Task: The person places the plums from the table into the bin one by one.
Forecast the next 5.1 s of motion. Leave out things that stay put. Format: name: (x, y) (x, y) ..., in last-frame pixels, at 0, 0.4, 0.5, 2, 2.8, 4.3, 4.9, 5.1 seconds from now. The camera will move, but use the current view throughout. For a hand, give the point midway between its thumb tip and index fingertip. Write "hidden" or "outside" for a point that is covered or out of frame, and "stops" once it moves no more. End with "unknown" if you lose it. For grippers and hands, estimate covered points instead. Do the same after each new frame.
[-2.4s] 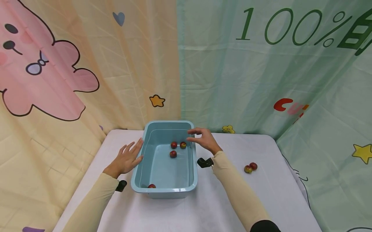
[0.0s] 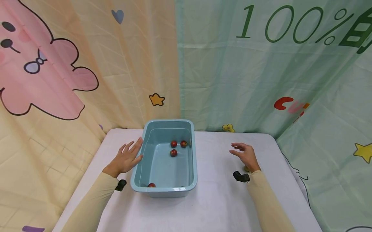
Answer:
yellow-green and red plum: (246, 169) (246, 169) (246, 169) (245, 169) (243, 169) (223, 160) (217, 153) (215, 150)
right hand: (230, 148) (234, 152) (236, 152) (246, 170) (244, 171) (223, 161) (217, 154) (214, 151)

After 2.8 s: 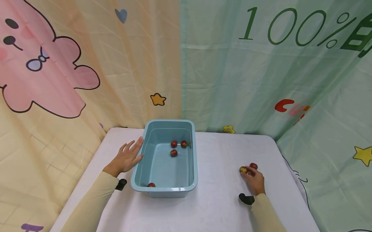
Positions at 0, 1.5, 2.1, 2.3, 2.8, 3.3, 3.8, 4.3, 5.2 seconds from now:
yellow-green and red plum: (243, 170) (223, 161) (218, 154) (216, 151) (211, 145) (205, 140) (195, 136) (188, 134) (185, 158)
right hand: (244, 172) (223, 162) (217, 154) (215, 151) (209, 145) (203, 141) (193, 137) (187, 135) (184, 136)

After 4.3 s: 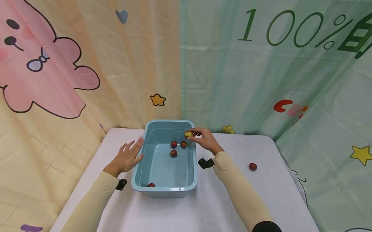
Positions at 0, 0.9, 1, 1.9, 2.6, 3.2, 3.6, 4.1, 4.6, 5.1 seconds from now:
yellow-green and red plum: (188, 134) (185, 157) stops
right hand: (187, 135) (184, 136) (185, 136) (205, 135) (215, 138) (225, 141) (231, 146) (239, 150) (247, 157) (251, 164)

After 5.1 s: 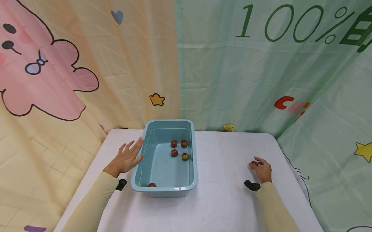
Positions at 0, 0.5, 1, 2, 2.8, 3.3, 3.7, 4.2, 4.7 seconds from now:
dark red plum: (254, 164) (254, 165) (254, 165) (238, 162) (222, 157) (216, 151) (213, 145) (209, 142) (204, 137)
right hand: (252, 162) (253, 167) (253, 167) (236, 164) (220, 159) (214, 151) (211, 145) (207, 142) (202, 137)

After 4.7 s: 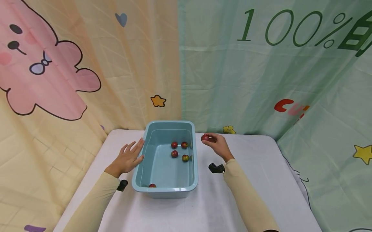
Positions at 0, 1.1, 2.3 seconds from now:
dark red plum: (205, 138) (183, 136) (162, 157)
right hand: (202, 138) (180, 138) (181, 140)

